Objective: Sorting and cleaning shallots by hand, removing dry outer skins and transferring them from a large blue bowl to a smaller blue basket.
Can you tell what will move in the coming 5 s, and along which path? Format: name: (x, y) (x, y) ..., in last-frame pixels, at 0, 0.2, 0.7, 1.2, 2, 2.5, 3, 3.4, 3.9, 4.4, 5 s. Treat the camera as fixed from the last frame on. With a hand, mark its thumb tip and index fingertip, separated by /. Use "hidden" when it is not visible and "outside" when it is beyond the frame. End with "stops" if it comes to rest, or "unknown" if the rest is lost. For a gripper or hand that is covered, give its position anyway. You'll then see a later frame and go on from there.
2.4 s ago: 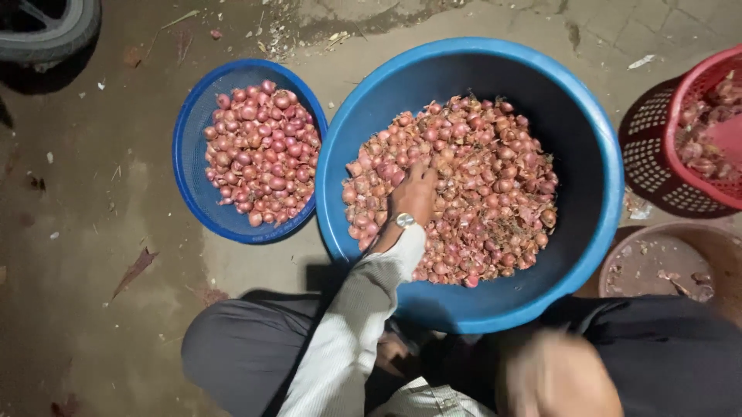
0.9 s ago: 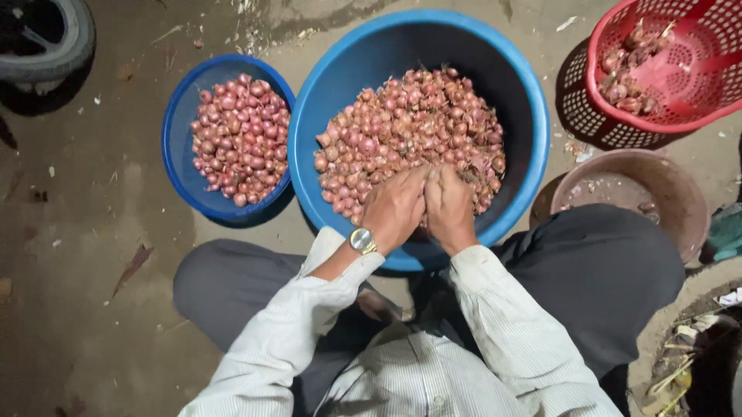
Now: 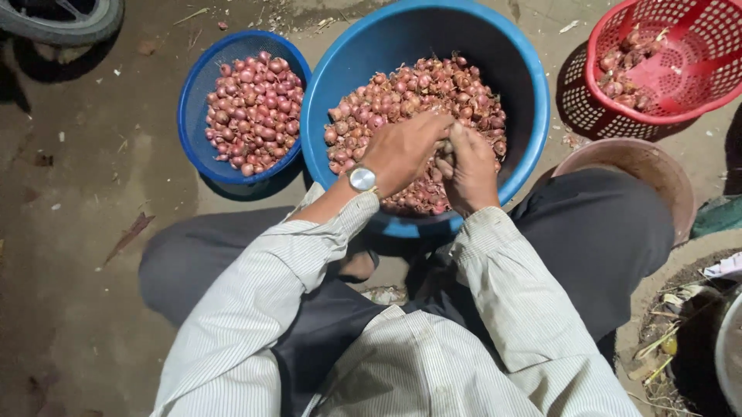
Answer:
small pink shallot: hidden hidden hidden hidden hidden hidden hidden (359, 145) (348, 134) (333, 118) (332, 117)
left hand: (436, 138)/(451, 121) (443, 117)/(456, 109) (375, 40)/(381, 33) (391, 119)/(405, 113) (300, 93)/(308, 97) (224, 84)/(190, 66) (332, 114)/(338, 110) (357, 150)/(362, 128) (349, 136)/(354, 133) (331, 117)/(334, 127) (334, 115)/(336, 124)
right hand: (458, 123)/(446, 139) (486, 126)/(481, 148) (457, 103)/(455, 103) (387, 137)/(380, 145) (426, 138)/(431, 140) (365, 183)/(360, 176) (405, 144)/(408, 169) (363, 139)/(360, 155) (381, 138)/(382, 144) (378, 194)/(372, 188) (434, 189)/(446, 189)

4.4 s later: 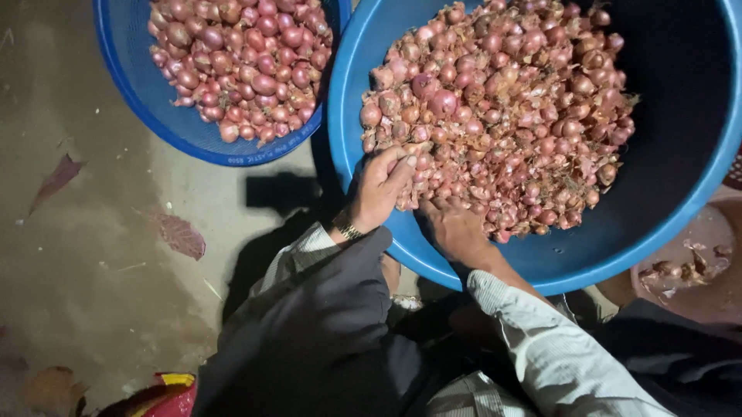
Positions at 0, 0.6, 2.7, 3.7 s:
small pink shallot: (412, 155) (413, 157) (392, 165) (425, 191)
left hand: (409, 153)/(412, 168) (418, 158)/(417, 168) (412, 158)/(409, 155) (447, 198)/(454, 166)
right hand: (434, 219)/(425, 205) (505, 219)/(517, 216) (526, 250)/(509, 204) (458, 172)/(446, 175)

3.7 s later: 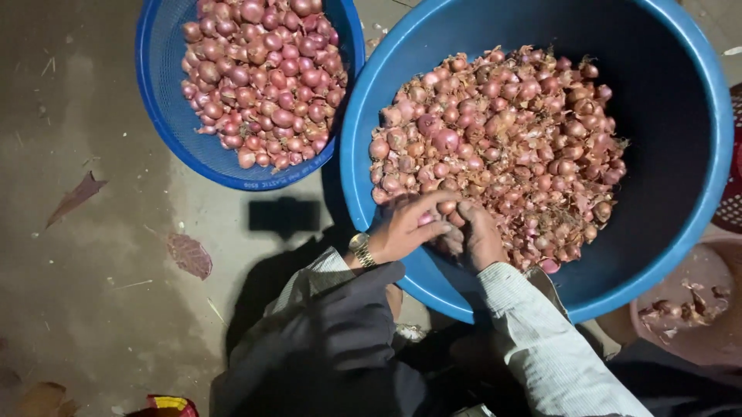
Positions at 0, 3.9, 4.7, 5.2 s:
left hand: (448, 226)/(455, 195) (259, 183)/(260, 175) (270, 112)/(257, 92) (410, 205)/(411, 174)
right hand: (459, 201)/(448, 204) outside/(645, 406) (391, 216)/(387, 187) (422, 182)/(416, 180)

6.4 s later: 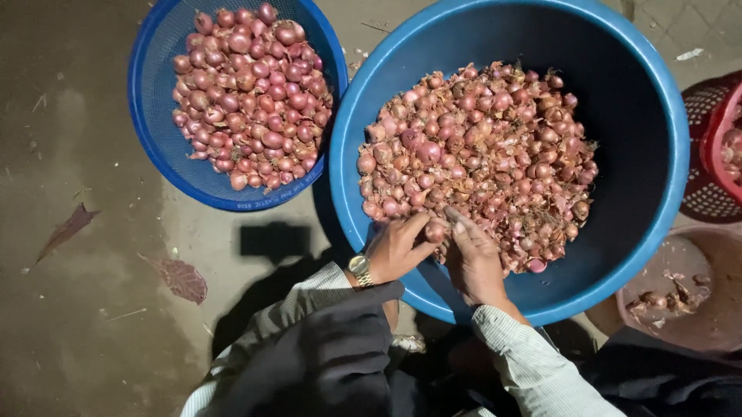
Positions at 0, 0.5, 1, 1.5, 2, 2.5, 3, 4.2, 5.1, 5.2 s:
left hand: (439, 241)/(431, 230) (429, 247)/(439, 218) (430, 247)/(434, 240) (341, 170)/(350, 187) (402, 214)/(403, 188) (406, 216)/(413, 199) (408, 215)/(417, 202) (233, 145)/(219, 129) (430, 240)/(433, 220) (426, 236)/(426, 222)
right hand: (455, 225)/(448, 208) (432, 243)/(442, 258) (444, 241)/(446, 265) (386, 222)/(380, 198) (410, 197)/(409, 193) (415, 203)/(409, 213) (418, 216)/(415, 230) (412, 238)/(400, 218) (443, 212)/(430, 232) (440, 210)/(426, 227)

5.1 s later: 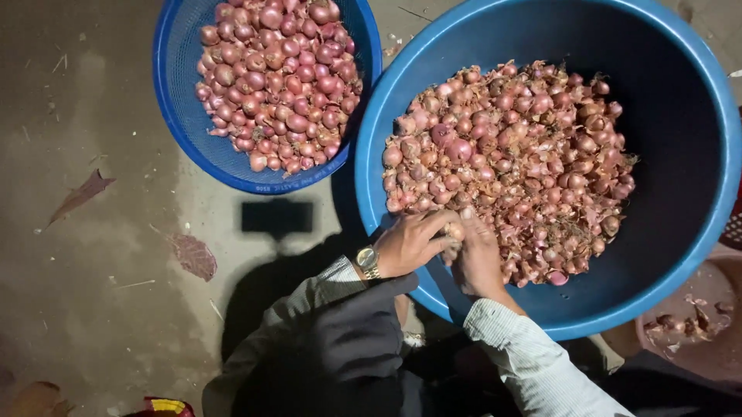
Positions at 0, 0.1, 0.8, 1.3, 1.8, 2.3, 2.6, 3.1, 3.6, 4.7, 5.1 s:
left hand: (456, 242)/(461, 221) (453, 237)/(454, 223) (451, 225)/(467, 211) (454, 229)/(472, 208) (438, 218)/(446, 205) (435, 217)/(441, 211) (451, 228)/(457, 214) (447, 235)/(449, 218) (455, 238)/(441, 236) (455, 236)/(462, 218) (456, 240)/(458, 197)
right hand: (471, 212)/(454, 233) (469, 211)/(453, 227) (456, 221)/(447, 219) (468, 215)/(452, 230) (459, 222)/(451, 207) (454, 228)/(455, 209) (455, 226)/(456, 217) (455, 230)/(447, 209) (456, 234)/(449, 224) (473, 218)/(463, 202) (462, 229)/(460, 216)

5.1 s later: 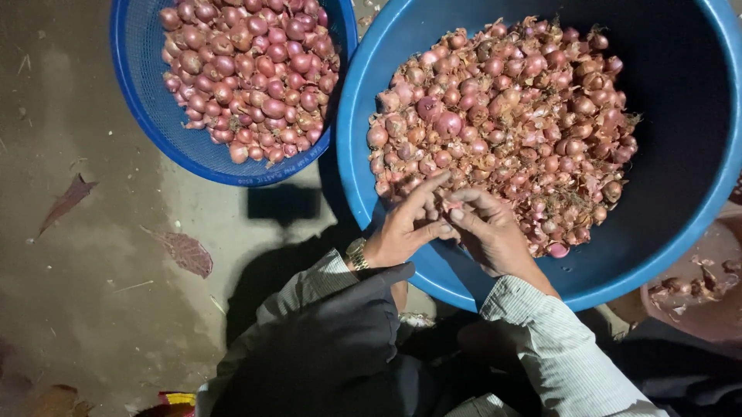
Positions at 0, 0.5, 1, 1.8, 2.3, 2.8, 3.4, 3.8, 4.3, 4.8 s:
left hand: (447, 222)/(447, 177) (448, 220)/(447, 197) (448, 227)/(449, 200) (301, 136)/(304, 131) (256, 99)/(224, 76) (405, 181)/(408, 165) (412, 184)/(417, 178) (414, 188)/(418, 183) (445, 226)/(463, 201) (453, 235)/(454, 222)
right hand: (453, 209)/(452, 196) (449, 206)/(440, 201) (458, 201)/(456, 218) (469, 231)/(467, 214) (500, 261)/(500, 242) (471, 240)/(459, 229) (545, 250)/(537, 249) (470, 238)/(458, 227) (459, 222)/(448, 221) (457, 224)/(450, 249)

